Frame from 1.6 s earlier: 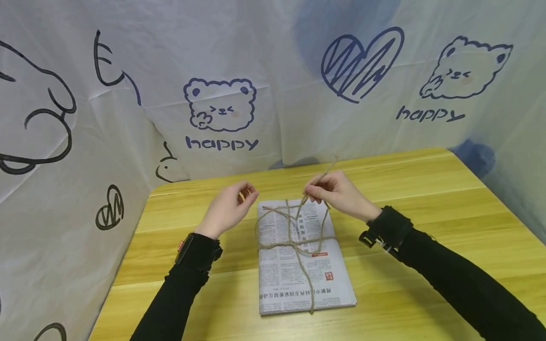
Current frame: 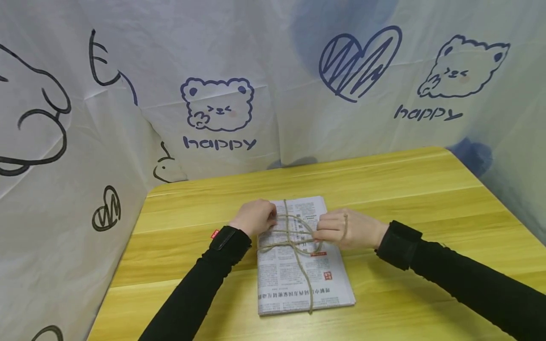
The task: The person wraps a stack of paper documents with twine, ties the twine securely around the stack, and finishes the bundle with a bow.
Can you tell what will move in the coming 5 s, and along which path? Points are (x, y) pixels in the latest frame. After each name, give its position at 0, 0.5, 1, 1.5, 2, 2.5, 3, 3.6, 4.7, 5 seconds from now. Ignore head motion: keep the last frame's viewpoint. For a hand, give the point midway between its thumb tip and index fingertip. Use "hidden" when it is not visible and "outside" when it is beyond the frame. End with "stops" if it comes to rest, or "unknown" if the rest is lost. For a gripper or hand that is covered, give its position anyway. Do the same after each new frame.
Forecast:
left hand: (274, 218) (263, 200) (215, 189) (167, 210) (156, 247) (243, 234) (272, 239) (269, 227) (224, 243) (223, 246)
right hand: (312, 235) (315, 214) unknown

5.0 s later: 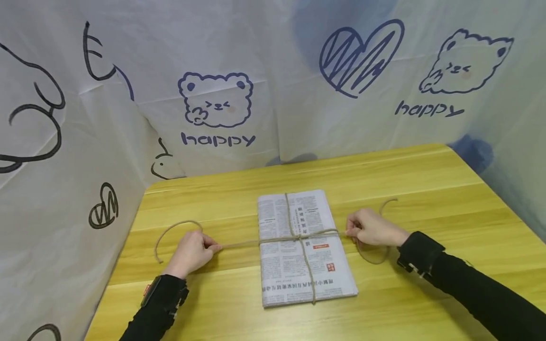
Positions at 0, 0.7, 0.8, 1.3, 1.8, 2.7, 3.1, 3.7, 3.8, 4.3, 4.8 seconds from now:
left hand: (222, 244) (222, 236) (222, 230) (242, 245) (246, 240) (274, 201) (271, 200) (271, 203) (271, 205) (268, 207) (265, 212)
right hand: (343, 231) (340, 223) (343, 218) (346, 223) (345, 226) (341, 229) (359, 219) (385, 220) (386, 219) (350, 188) (285, 179)

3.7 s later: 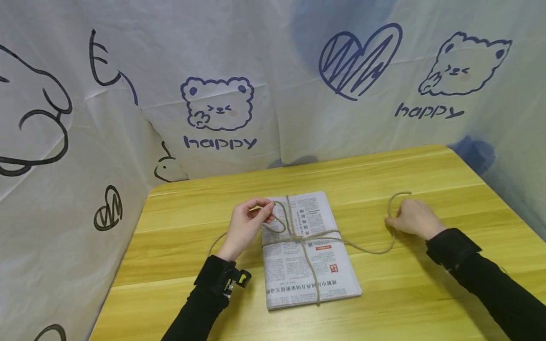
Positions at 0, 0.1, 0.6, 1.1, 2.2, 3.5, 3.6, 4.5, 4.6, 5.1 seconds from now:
left hand: (272, 205) (272, 206) (269, 209) (266, 213) (267, 212) (272, 201) (272, 200) (271, 199) (268, 198) (260, 201)
right hand: (386, 222) (387, 220) (351, 190) (286, 181) unknown

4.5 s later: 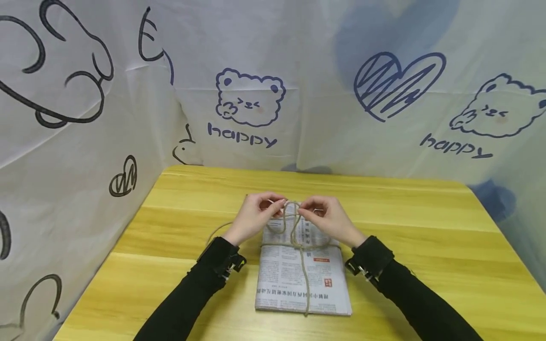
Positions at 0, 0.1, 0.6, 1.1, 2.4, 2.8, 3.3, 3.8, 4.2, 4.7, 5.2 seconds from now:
left hand: (284, 201) (281, 200) (272, 201) (271, 205) (273, 208) (259, 197) (226, 222) (230, 246) (269, 224) (277, 228) (263, 226)
right hand: (296, 210) (297, 210) (298, 209) (303, 210) (307, 212) (308, 213) (311, 210) (312, 210) (308, 209) (308, 213) (313, 212)

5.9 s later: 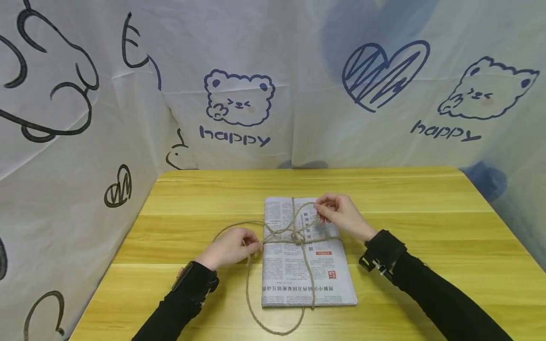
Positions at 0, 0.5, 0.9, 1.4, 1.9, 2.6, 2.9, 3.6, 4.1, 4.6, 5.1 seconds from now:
left hand: (260, 244) (269, 251) (283, 248) (274, 222) (292, 204) (280, 200) (276, 201) (273, 201) (271, 200) (266, 201) (255, 195)
right hand: (311, 206) (309, 201) (309, 200) (307, 201) (304, 201) (297, 228) (281, 263) (268, 252) (284, 245) (311, 233) (330, 261)

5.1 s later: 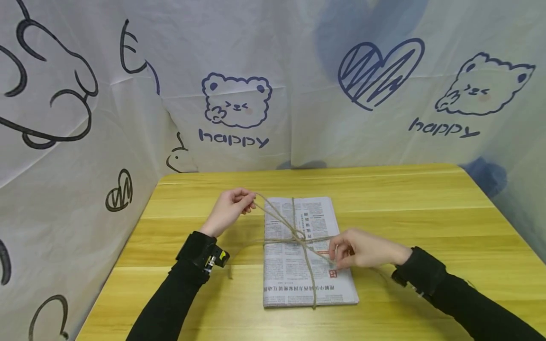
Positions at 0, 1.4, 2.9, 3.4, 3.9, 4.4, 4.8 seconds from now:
left hand: (255, 195) (263, 207) (264, 211) (265, 216) (262, 227) (265, 248) (269, 261)
right hand: (330, 260) (303, 241) (302, 232) (304, 225) (306, 223) (308, 216) (307, 216)

